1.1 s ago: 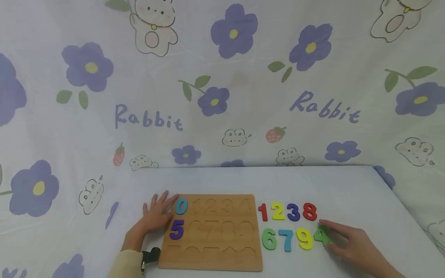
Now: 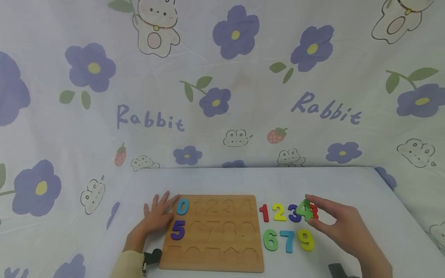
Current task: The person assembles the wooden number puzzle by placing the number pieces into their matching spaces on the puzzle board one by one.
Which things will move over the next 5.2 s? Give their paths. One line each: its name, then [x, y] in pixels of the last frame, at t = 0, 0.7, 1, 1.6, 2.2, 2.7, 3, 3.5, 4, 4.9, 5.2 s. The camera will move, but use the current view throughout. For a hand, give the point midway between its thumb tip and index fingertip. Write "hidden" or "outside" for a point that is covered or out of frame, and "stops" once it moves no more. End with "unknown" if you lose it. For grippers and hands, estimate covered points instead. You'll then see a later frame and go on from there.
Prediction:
green number 4 piece: [305, 210] [264, 193] [252, 194] [246, 204] stops
right hand: [302, 202] [265, 187] [254, 189] [248, 197] [246, 201] [247, 200] [251, 197] [270, 204] [291, 220] [299, 230] [299, 230]

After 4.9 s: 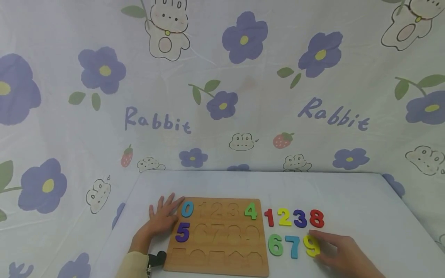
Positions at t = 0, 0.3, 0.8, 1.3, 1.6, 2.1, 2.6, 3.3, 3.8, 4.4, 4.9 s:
yellow number 9 piece: [312, 246] [312, 246] [312, 244] [300, 232] [287, 224] [269, 220] [256, 227] [252, 236] stops
right hand: [305, 236] [304, 237] [306, 235] [295, 224] [285, 215] [268, 211] [256, 219] [250, 226] [256, 225] [286, 230] [288, 234]

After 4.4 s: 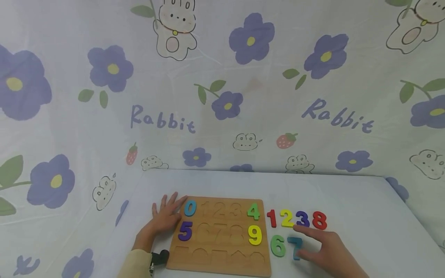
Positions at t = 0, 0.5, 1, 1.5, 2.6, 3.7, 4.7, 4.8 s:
blue number 7 piece: [296, 247] [296, 247] [296, 247] [298, 243] [244, 216] [219, 232] stops
right hand: [289, 231] [291, 235] [288, 237] [291, 233] [242, 210] [219, 223] [244, 222] [251, 223]

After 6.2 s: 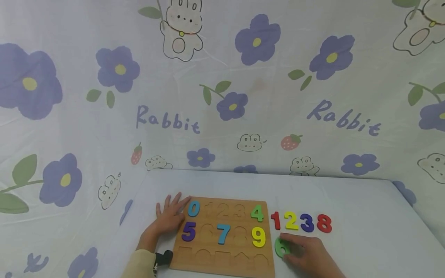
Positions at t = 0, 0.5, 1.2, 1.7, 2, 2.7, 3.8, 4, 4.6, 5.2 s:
green number 6 piece: [282, 247] [278, 238] [250, 222] [229, 219] [220, 224] [210, 230] [205, 233] stops
right hand: [278, 237] [274, 229] [250, 214] [232, 211] [223, 216] [213, 220] [213, 222] [224, 220] [270, 220] [305, 220]

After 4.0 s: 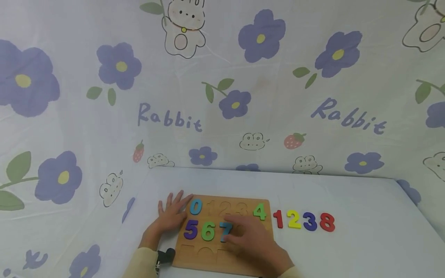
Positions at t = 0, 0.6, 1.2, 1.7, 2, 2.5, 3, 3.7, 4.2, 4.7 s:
red number 8 piece: [327, 222] [327, 222] [327, 222] [327, 222] [328, 222] [327, 222] [328, 221] [321, 224] [293, 222] [268, 216]
right hand: [226, 219] [273, 219] [307, 219] [321, 217] [321, 215] [320, 215] [321, 214] [316, 216] [289, 213] [268, 207]

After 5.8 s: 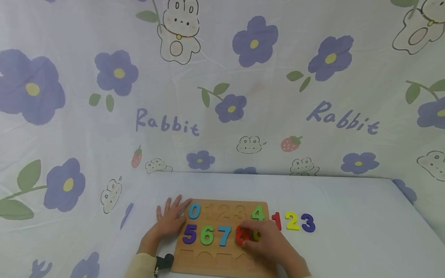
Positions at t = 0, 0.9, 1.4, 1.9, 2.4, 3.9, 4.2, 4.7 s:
dark purple number 3 piece: [308, 223] [308, 223] [308, 223] [308, 223] [308, 223] [308, 222] [308, 222] [304, 213]
right hand: [241, 226] [241, 227] [264, 221] [297, 221] [309, 215] [302, 215] [302, 215] [298, 207]

